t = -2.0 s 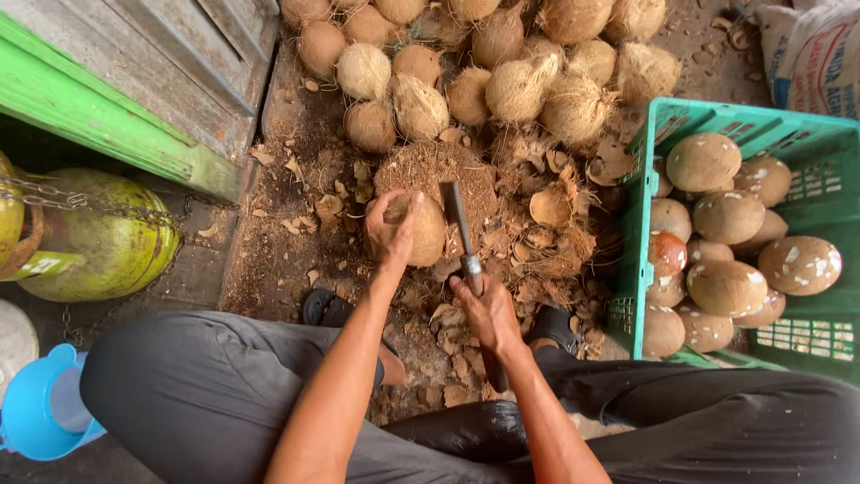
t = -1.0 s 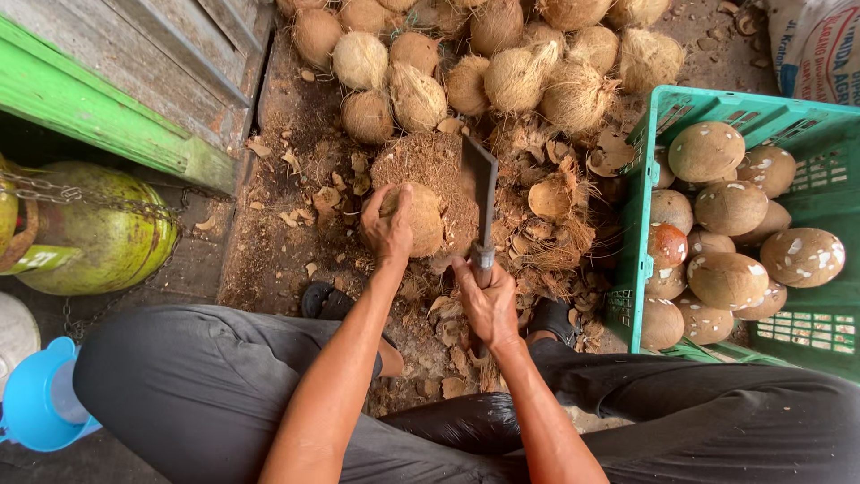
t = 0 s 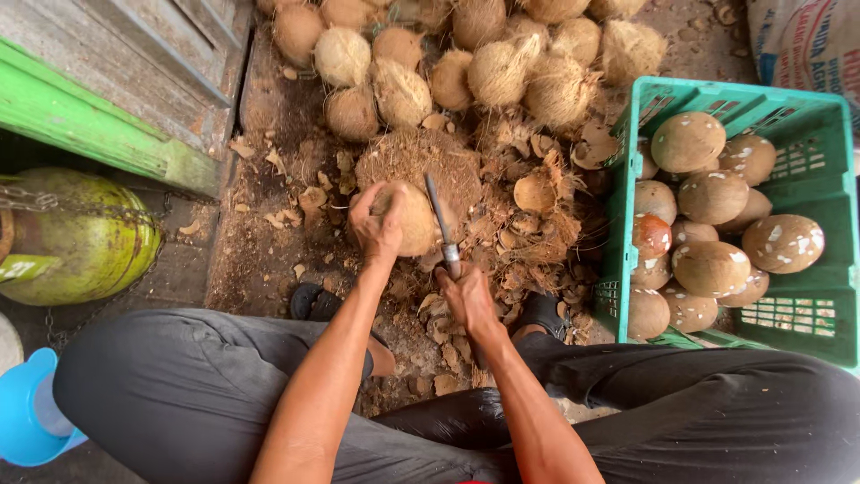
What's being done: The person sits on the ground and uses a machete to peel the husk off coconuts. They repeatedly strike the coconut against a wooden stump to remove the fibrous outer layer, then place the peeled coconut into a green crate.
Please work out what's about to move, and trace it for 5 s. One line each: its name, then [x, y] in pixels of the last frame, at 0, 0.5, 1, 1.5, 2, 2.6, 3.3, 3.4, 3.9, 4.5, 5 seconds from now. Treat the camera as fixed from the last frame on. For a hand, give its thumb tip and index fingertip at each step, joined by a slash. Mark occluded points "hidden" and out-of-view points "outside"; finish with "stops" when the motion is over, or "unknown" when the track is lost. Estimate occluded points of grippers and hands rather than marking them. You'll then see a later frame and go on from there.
machete with a wooden handle: [447, 242] [440, 244] [439, 237] [458, 228] [439, 237] [446, 240] [472, 226] [481, 225] [437, 233] [450, 236] [449, 243]
brown coconut: [400, 219] [376, 220] [384, 216] [387, 214] [392, 219] [385, 218] [385, 216] [387, 213] [389, 217] [383, 218] [391, 216]
left hand: [404, 192]/[391, 185] [357, 185]/[365, 202] [366, 178]/[378, 189] [373, 176]/[377, 185] [385, 185]/[383, 189] [387, 203]/[372, 182] [367, 179]/[376, 191] [368, 179]/[376, 190] [376, 177]/[382, 192] [379, 184]/[364, 195] [377, 185]/[375, 190]
right hand: [436, 261]/[451, 284] [424, 270]/[440, 292] [429, 270]/[432, 286] [434, 260]/[446, 284] [438, 263]/[442, 282] [434, 271]/[445, 293] [440, 259]/[444, 279] [443, 253]/[454, 277] [431, 261]/[438, 280] [438, 262]/[440, 279] [436, 272]/[446, 291]

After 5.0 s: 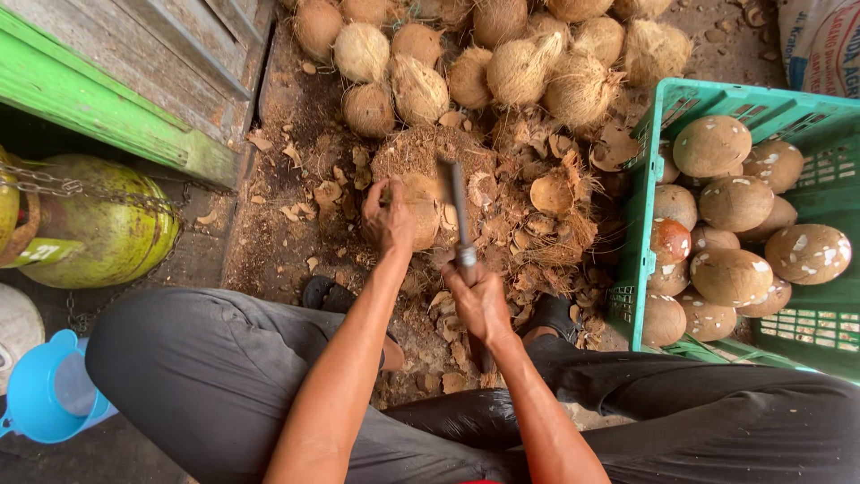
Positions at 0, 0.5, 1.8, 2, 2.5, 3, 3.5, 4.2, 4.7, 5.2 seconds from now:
machete with a wooden handle: [464, 241] [466, 226] [482, 230] [489, 225] [502, 223] [467, 234] [457, 239] [501, 223] [470, 239] [473, 230]
brown coconut: [406, 212] [413, 212] [408, 213] [409, 213] [412, 211] [415, 214] [402, 224] [405, 216] [412, 218] [423, 214]
left hand: [393, 181]/[391, 186] [410, 182]/[406, 185] [393, 175]/[402, 191] [394, 176]/[399, 188] [401, 174]/[403, 188] [411, 176]/[411, 191] [394, 189]/[391, 196] [386, 180]/[389, 190] [409, 180]/[408, 191] [416, 177]/[416, 191]
right hand: [449, 269]/[459, 290] [452, 258]/[454, 274] [457, 259]/[464, 278] [463, 261]/[472, 279] [467, 252]/[470, 273] [459, 258]/[464, 270] [448, 267]/[461, 288] [463, 255]/[472, 279] [454, 258]/[466, 282] [456, 257]/[461, 274]

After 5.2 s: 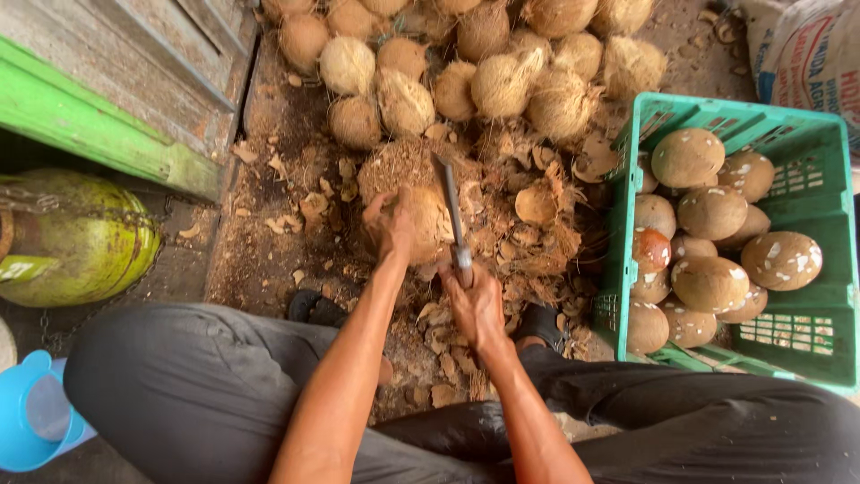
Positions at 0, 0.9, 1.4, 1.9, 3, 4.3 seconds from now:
machete with a wooden handle: [460, 242] [480, 238] [442, 250] [463, 250] [476, 249] [452, 257]
brown coconut: [410, 226] [414, 225] [387, 235] [391, 235] stops
left hand: [402, 190]/[402, 203] [406, 186]/[400, 201] [377, 205]/[375, 217] [378, 197]/[381, 208] [388, 201]/[394, 214] [397, 202]/[387, 198]
right hand: [443, 269]/[448, 286] [457, 260]/[461, 279] [429, 278]/[443, 298] [441, 281]/[454, 308] [453, 278]/[458, 298] [441, 283]/[448, 303]

